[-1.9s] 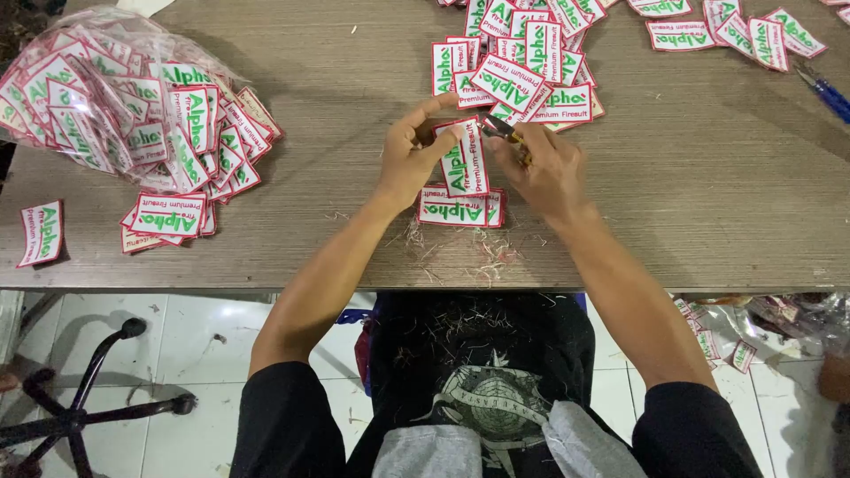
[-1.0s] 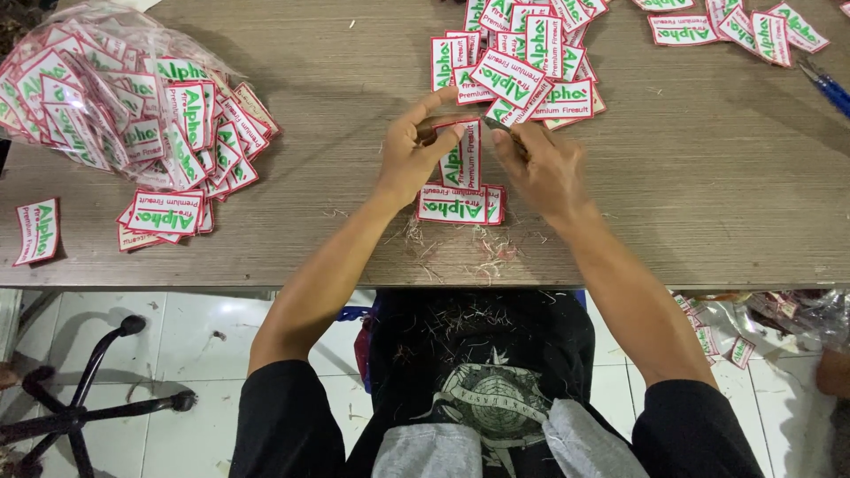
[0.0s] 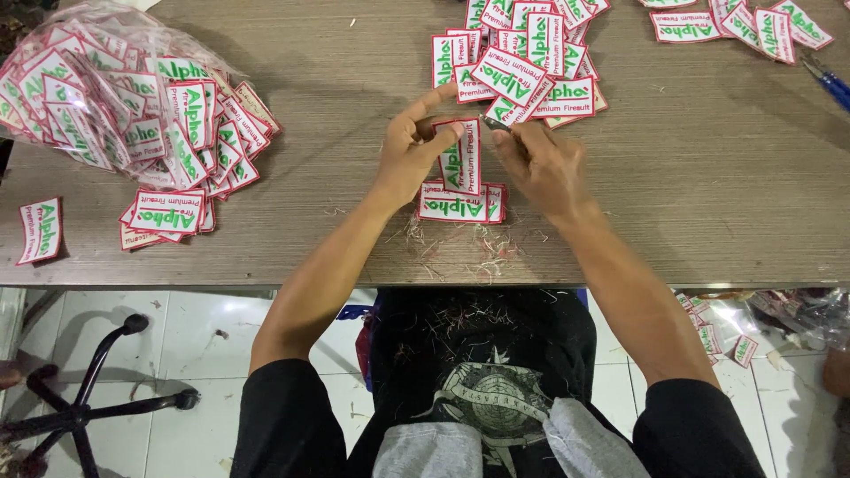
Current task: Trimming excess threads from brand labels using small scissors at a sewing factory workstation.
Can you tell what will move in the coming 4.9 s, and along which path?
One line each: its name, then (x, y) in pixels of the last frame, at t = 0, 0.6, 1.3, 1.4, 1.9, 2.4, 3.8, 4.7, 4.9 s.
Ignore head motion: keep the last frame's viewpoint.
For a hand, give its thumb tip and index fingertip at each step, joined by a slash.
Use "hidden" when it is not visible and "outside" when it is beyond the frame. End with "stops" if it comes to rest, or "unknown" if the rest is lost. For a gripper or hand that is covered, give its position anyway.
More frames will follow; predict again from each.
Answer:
red-bordered white Alpha label: (460, 157) (469, 156) (471, 142) (466, 145) (481, 153) (490, 166) (508, 298) (517, 303) (520, 308)
yellow-handled thread snips: (510, 134) (544, 120) (519, 157) (519, 189) (525, 133) (552, 131) (557, 278) (560, 287) (559, 288)
left hand: (461, 127)/(457, 87) (470, 128)/(461, 91) (463, 115)/(462, 97) (458, 114)/(458, 104) (464, 123)/(467, 104) (483, 148)/(485, 118) (493, 274)/(488, 230) (502, 277)/(498, 235) (508, 280)/(512, 243)
right hand: (499, 135)/(510, 141) (522, 115)/(513, 121) (490, 142)/(488, 145) (475, 209)/(490, 211) (492, 140)/(495, 143) (521, 112)/(516, 110) (541, 280)/(559, 271) (540, 289)/(560, 279) (535, 288)/(555, 277)

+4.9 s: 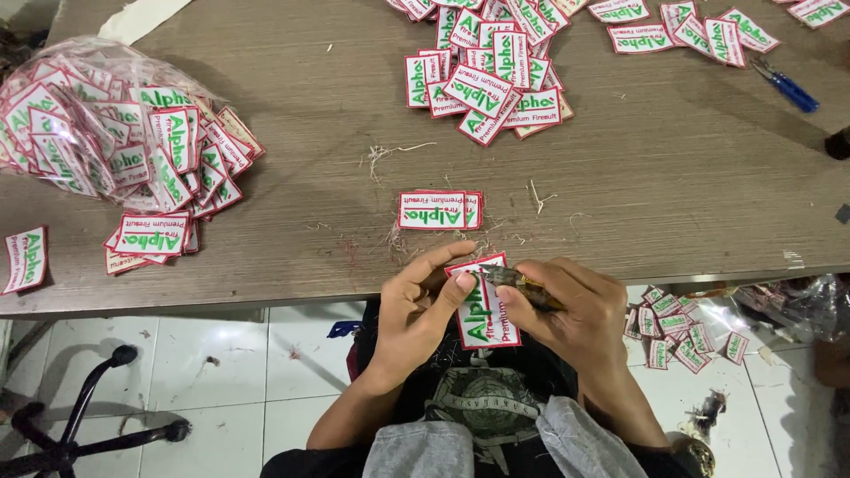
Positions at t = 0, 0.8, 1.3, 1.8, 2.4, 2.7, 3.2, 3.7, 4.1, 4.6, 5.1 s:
red-bordered white Alpha label: (483, 301) (485, 286) (486, 281) (485, 286) (481, 292) (483, 285) (485, 282) (487, 279) (501, 297) (485, 289) (486, 295)
yellow-handled thread snips: (521, 281) (525, 279) (526, 279) (525, 291) (523, 286) (523, 288) (522, 288) (522, 288) (539, 285) (520, 293) (509, 294)
left hand: (470, 276)/(473, 241) (463, 275)/(451, 237) (465, 280)/(452, 243) (467, 285)/(449, 244) (466, 279)/(446, 241) (463, 281)/(442, 244) (466, 280)/(446, 245) (466, 280)/(447, 264) (485, 290)/(464, 278) (462, 281)/(447, 246) (467, 285)/(451, 256)
right hand: (499, 283)/(517, 272) (503, 280)/(522, 267) (502, 282)/(524, 259) (499, 290)/(523, 275) (502, 291)/(525, 274) (494, 293)/(525, 278) (492, 295)/(528, 279) (492, 298)/(528, 282) (511, 287)/(545, 276) (498, 303)/(524, 287) (492, 299)/(512, 285)

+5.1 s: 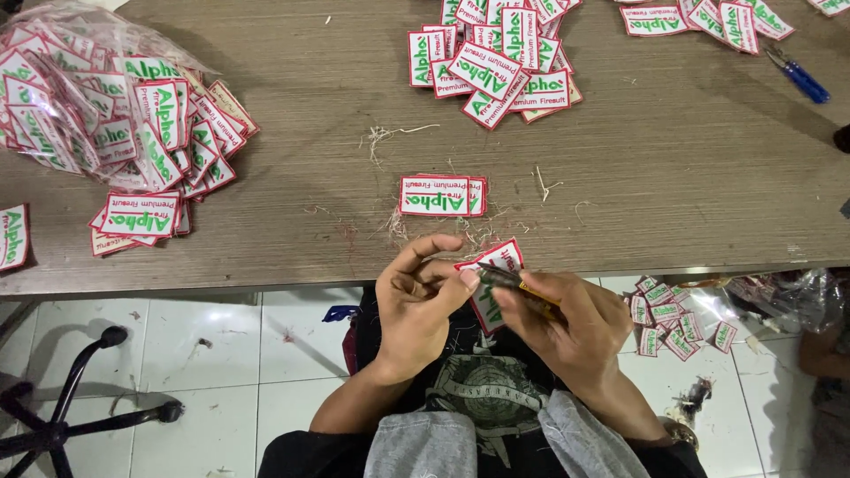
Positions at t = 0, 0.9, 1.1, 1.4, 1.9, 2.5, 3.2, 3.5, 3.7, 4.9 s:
red-bordered white Alpha label: (494, 284) (496, 305) (495, 292) (495, 296) (492, 271) (508, 239) (506, 231) (496, 245) (502, 256) (495, 264)
yellow-handled thread snips: (521, 284) (556, 266) (556, 259) (602, 214) (561, 252) (581, 240) (580, 240) (574, 251) (516, 269) (560, 266)
left hand: (475, 273)/(458, 243) (404, 213)/(423, 199) (482, 284)/(473, 299) (486, 282)/(467, 308) (468, 268)/(472, 268) (385, 226)/(406, 219) (486, 279)/(475, 249) (463, 257)/(467, 237) (454, 259)/(444, 219) (487, 278)/(475, 238)
right hand: (503, 289)/(524, 275) (515, 263)/(514, 281) (518, 252)/(514, 261) (565, 204)/(564, 202) (515, 254)/(528, 247) (539, 231)/(547, 235) (545, 230)/(550, 229) (573, 272)/(582, 240) (503, 281)/(529, 253) (518, 260)/(520, 268)

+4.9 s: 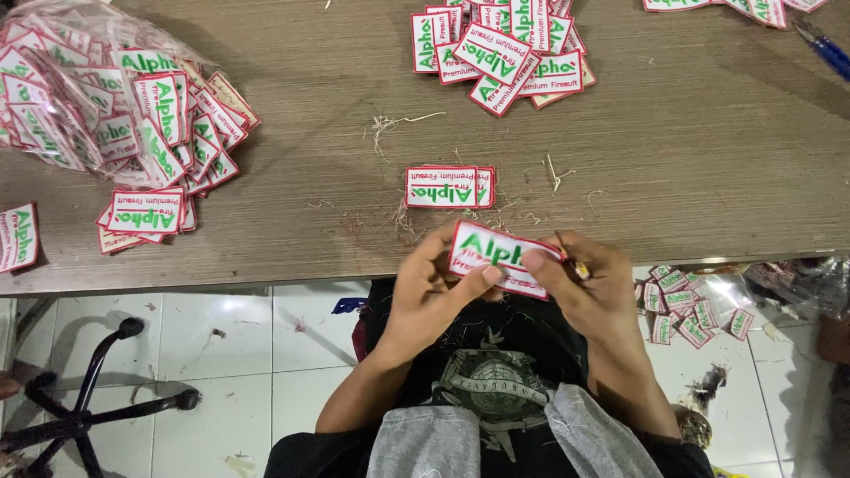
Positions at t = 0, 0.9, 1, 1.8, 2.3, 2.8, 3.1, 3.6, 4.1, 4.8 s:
red-bordered white Alpha label: (506, 260) (501, 234) (495, 230) (501, 237) (501, 242) (542, 242) (531, 246) (512, 224) (511, 242) (480, 245)
yellow-handled thread snips: (574, 262) (569, 261) (540, 266) (538, 268) (524, 263) (614, 233) (598, 237) (535, 282) (547, 270) (570, 249)
left hand: (497, 275)/(484, 233) (480, 247)/(488, 243) (475, 244)/(485, 243) (481, 255)/(483, 258) (483, 265)/(486, 267) (502, 293)/(509, 300) (452, 263)/(466, 223) (501, 249)/(494, 230) (496, 263)/(496, 249) (504, 258)/(494, 239)
right hand: (530, 255)/(532, 263) (538, 271)/(572, 245) (516, 266)/(549, 251) (514, 267)/(541, 250) (511, 270)/(535, 257) (557, 225)/(566, 253) (541, 228)/(554, 259) (533, 242)/(519, 234) (514, 270)/(502, 270) (513, 237)/(520, 249)

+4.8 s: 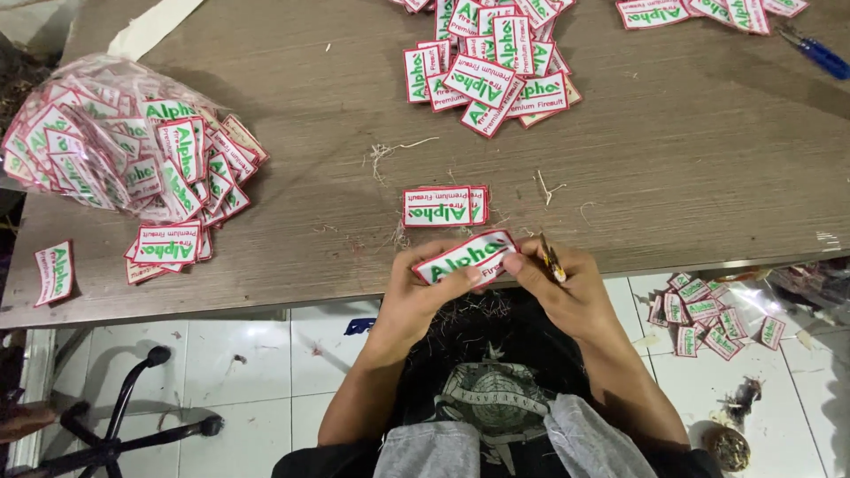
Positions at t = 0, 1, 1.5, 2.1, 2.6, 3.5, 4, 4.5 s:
red-bordered white Alpha label: (466, 262) (457, 254) (472, 258) (468, 264) (474, 277) (488, 283) (492, 279) (482, 296)
yellow-handled thread snips: (552, 262) (523, 276) (520, 268) (508, 273) (543, 265) (553, 254) (552, 264) (525, 271)
left hand: (488, 273)/(479, 256) (469, 251)/(471, 255) (471, 270)/(468, 294) (466, 268)/(466, 249) (495, 280)/(481, 240) (481, 248)/(482, 242) (483, 256)/(486, 248) (476, 261)/(485, 263)
right hand: (498, 253)/(505, 264) (512, 281)/(528, 269) (501, 271)/(523, 260) (505, 280)/(518, 275) (508, 268)/(513, 274) (519, 261)/(517, 265) (542, 270)/(549, 256) (505, 271)/(527, 257)

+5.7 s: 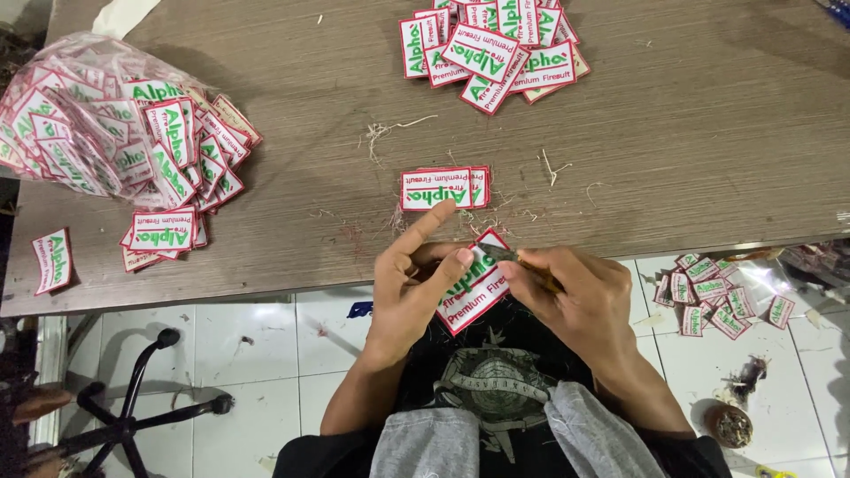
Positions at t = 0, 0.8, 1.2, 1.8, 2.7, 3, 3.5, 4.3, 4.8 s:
red-bordered white Alpha label: (475, 281) (500, 258) (503, 243) (495, 227) (498, 241) (501, 259) (492, 248) (468, 283) (469, 294)
yellow-handled thread snips: (523, 263) (588, 241) (588, 235) (504, 268) (542, 265) (566, 254) (557, 244) (495, 264) (507, 274)
left hand: (469, 256)/(452, 204) (393, 232)/(436, 270) (469, 269)/(474, 272) (454, 266)/(465, 263) (453, 259)/(469, 266) (468, 264)/(471, 264) (460, 269)/(460, 248) (443, 258)/(451, 263) (445, 260)/(452, 273)
right hand: (507, 264)/(524, 255) (554, 228)/(547, 248) (560, 221)/(555, 236) (485, 276)/(512, 266) (511, 283)/(540, 264) (515, 249)/(524, 253) (513, 240)/(514, 252) (478, 272)/(490, 253) (487, 279)/(510, 261)

